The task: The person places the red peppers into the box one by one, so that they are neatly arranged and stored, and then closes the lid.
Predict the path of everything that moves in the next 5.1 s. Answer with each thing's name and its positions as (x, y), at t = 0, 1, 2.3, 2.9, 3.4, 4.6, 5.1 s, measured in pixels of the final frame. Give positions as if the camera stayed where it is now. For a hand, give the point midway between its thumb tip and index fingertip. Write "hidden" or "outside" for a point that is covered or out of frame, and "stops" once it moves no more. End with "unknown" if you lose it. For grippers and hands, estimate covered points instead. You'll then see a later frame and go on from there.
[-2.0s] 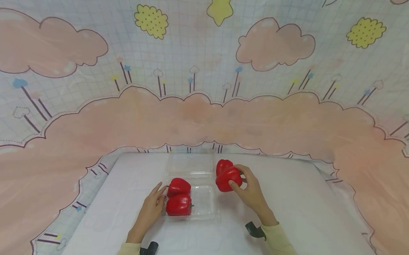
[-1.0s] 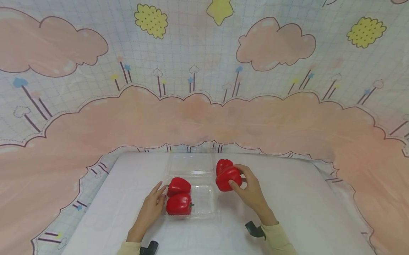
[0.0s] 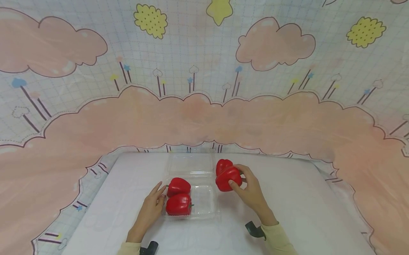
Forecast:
red bell pepper: (228, 179) (229, 179) (225, 181) (225, 183) (221, 184) (215, 187) (212, 187)
right hand: (226, 175) (226, 174) (223, 176) (222, 177) (219, 178) (213, 181) (209, 182)

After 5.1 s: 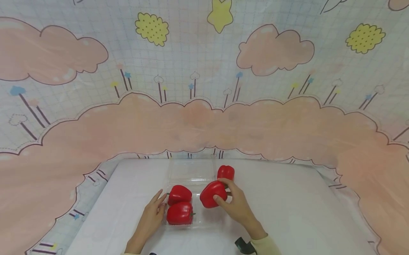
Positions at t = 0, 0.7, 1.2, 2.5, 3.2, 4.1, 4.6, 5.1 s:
red bell pepper: (213, 194) (210, 192) (208, 192) (209, 201) (210, 203) (208, 207) stops
right hand: (211, 189) (208, 187) (206, 186) (206, 195) (208, 198) (206, 202) stops

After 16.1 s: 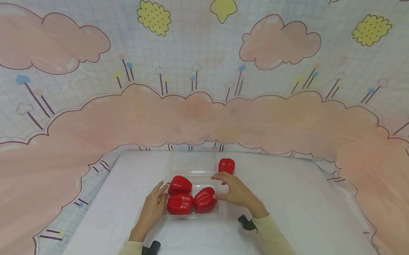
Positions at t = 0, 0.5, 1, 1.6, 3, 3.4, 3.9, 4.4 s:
right hand: (208, 188) (213, 182) (217, 175) (222, 170) (227, 168) stops

